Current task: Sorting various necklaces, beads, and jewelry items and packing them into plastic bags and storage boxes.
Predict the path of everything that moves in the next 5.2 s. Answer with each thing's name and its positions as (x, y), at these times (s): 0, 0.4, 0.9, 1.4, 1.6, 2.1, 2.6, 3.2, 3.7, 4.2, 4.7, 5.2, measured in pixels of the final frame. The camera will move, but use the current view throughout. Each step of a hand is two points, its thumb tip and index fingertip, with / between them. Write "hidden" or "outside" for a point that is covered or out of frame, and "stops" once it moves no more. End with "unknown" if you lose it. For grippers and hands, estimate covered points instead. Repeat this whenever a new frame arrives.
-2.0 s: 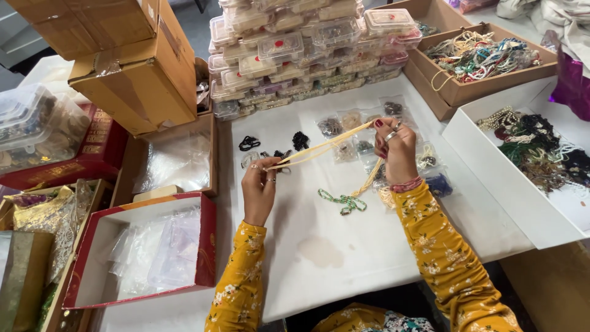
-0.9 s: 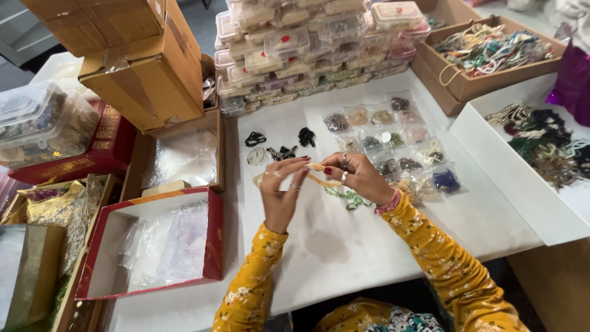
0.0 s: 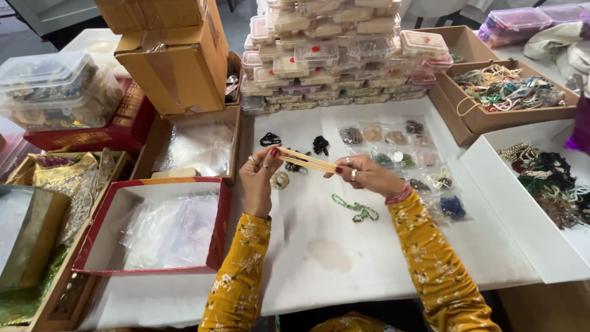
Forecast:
cream yellow bead necklace: (308, 161) (321, 155) (321, 174) (312, 189) (312, 191) (310, 193) (305, 193) (309, 191) (306, 195) (304, 192) (303, 190) (287, 165)
left hand: (274, 151)/(278, 146) (274, 159)/(285, 156) (304, 176)/(325, 175) (299, 175)/(320, 173) (302, 175)/(316, 171) (298, 173)/(310, 167) (293, 171)/(304, 167) (300, 175)/(312, 176) (300, 172)/(324, 167) (296, 173)/(307, 176) (293, 173)/(305, 169) (283, 145)/(286, 156)
right hand: (338, 170)/(332, 177) (369, 151)/(358, 144) (337, 149)/(322, 141) (329, 170)/(316, 166) (320, 179)/(308, 177) (318, 182)/(309, 176) (312, 199)/(301, 177) (315, 203)/(307, 192) (312, 202)/(299, 181) (339, 169)/(333, 160) (345, 187)/(347, 180) (354, 178)/(355, 175)

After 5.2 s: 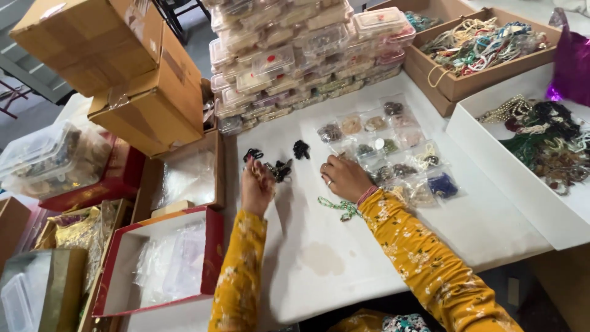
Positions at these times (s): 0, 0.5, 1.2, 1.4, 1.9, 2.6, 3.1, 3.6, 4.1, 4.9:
cream yellow bead necklace: (261, 175) (267, 164) (277, 147) stops
green and white bead necklace: (340, 208) (340, 208) (344, 206) (342, 203) (335, 170) (327, 193) (318, 199) (319, 195) (326, 176) (319, 203)
left hand: (251, 158)/(256, 168) (284, 139)/(281, 137) (317, 192)/(319, 182) (320, 192)/(321, 179) (325, 194)/(335, 193) (313, 184)/(341, 185) (304, 181)/(335, 184) (305, 183)/(331, 184) (292, 181)/(298, 187) (287, 179)/(309, 177)
right hand: (323, 177)/(324, 173) (326, 180)/(325, 174) (330, 209)/(335, 201) (326, 191)/(326, 189) (363, 139)/(359, 132) (337, 174)/(327, 169) (333, 183)/(317, 183) (329, 175)/(320, 162) (356, 141)/(356, 134) (317, 195)/(307, 187)

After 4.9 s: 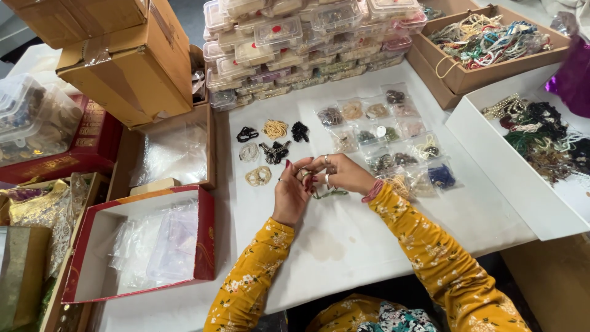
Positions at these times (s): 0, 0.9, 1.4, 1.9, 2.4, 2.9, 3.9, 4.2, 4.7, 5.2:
green and white bead necklace: (323, 187) (326, 177) (322, 179) (318, 183) (319, 186) (312, 191) (305, 184) (312, 181) (324, 177) (335, 173)
left hand: (286, 162)/(308, 161) (311, 170)/(338, 169) (312, 169)/(340, 168) (300, 167)/(332, 169) (310, 172)/(327, 172) (303, 172)/(319, 172) (292, 169)/(310, 169) (327, 179)/(328, 176) (328, 180)/(326, 167) (153, 214)/(135, 216)
right hand: (318, 180)/(307, 171) (333, 153)/(328, 151) (338, 155)/(331, 155) (331, 168)/(327, 170) (327, 174)/(323, 171) (320, 186)/(314, 179) (325, 161)/(311, 164) (334, 168)/(311, 172) (324, 176)/(317, 177) (327, 158)/(330, 171)

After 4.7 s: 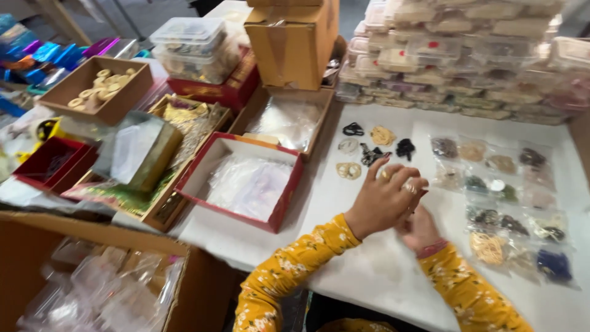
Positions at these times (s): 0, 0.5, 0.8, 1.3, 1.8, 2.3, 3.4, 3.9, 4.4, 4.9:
green and white bead necklace: (412, 195) (425, 197) (424, 199) (425, 195) (451, 198) (430, 208) (431, 212) (426, 215) (432, 215) (445, 201)
small clear plastic bag: hidden hidden (245, 164) (366, 163) (412, 195) (405, 205) (412, 210) (411, 207) (411, 211) (413, 211)
left hand: (419, 193)/(425, 181) (258, 153)/(246, 149) (249, 155)/(241, 152) (370, 168)/(368, 166) (414, 205)/(403, 200) (404, 214)/(407, 201) (418, 223)/(424, 188) (412, 222)/(423, 191) (421, 231)/(424, 196) (421, 226)/(418, 195)
right hand: (411, 196)/(404, 193) (424, 179)/(421, 192) (420, 179)/(418, 192) (422, 180)/(419, 189) (437, 190)/(434, 186) (409, 209)/(412, 203) (417, 215)/(414, 215) (411, 219)/(407, 207) (420, 220)/(417, 223) (442, 212)/(431, 191)

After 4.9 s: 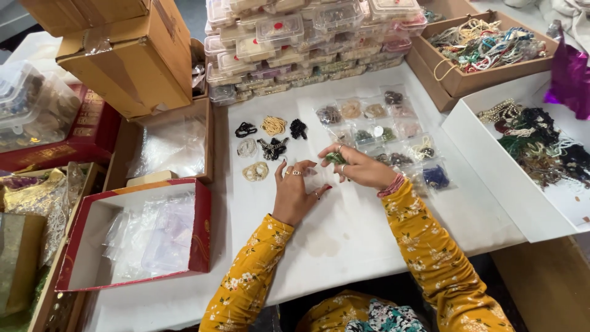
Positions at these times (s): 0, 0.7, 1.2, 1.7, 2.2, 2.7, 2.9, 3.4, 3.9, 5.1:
green and white bead necklace: (336, 159) (329, 170) (318, 177) (316, 174) (316, 178) (315, 176) (313, 175) (311, 175) (309, 180) (318, 181)
left hand: (328, 189)/(314, 164) (325, 189)/(312, 162) (329, 190)/(312, 161) (328, 189)/(310, 158) (329, 190)/(311, 158) (328, 187)/(307, 155) (328, 185)/(306, 154) (325, 186)/(307, 154) (326, 190)/(302, 150) (306, 165)/(309, 164)
right hand: (338, 169)/(322, 155) (325, 174)/(321, 170) (326, 173)/(318, 159) (326, 172)/(319, 156) (320, 169)/(322, 160) (328, 166)/(319, 157) (326, 164)/(321, 157) (320, 174)/(318, 168) (320, 188)/(315, 183) (318, 166)/(318, 161)

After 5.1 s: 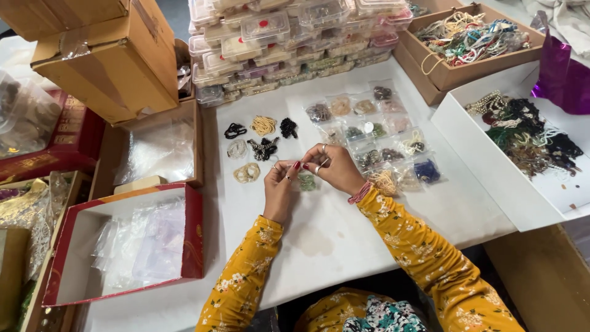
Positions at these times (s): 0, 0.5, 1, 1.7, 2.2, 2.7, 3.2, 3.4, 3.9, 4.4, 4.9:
green and white bead necklace: (307, 182) (312, 174) (427, 186) (448, 205) (447, 208) stops
small clear plastic bag: (306, 179) (310, 173) (426, 183) (447, 202) (445, 205) (442, 209) stops
small clear plastic bag: hidden hidden hidden hidden hidden hidden hidden hidden (115, 242) (109, 235) (142, 198)
left hand: (295, 166)/(298, 165) (288, 163)/(298, 164) (274, 161)/(287, 161) (279, 164)/(290, 163) (276, 163)/(284, 161) (259, 170)/(263, 161) (113, 230)/(93, 228) (113, 238)/(94, 233) (98, 233)/(86, 228) (96, 232)/(92, 225) (127, 189)/(127, 192)
right hand: (307, 167)/(306, 162) (314, 158)/(307, 154) (430, 168)/(418, 162) (457, 188)/(439, 183) (380, 150)/(377, 141) (284, 175)/(285, 165) (282, 178)/(284, 168) stops

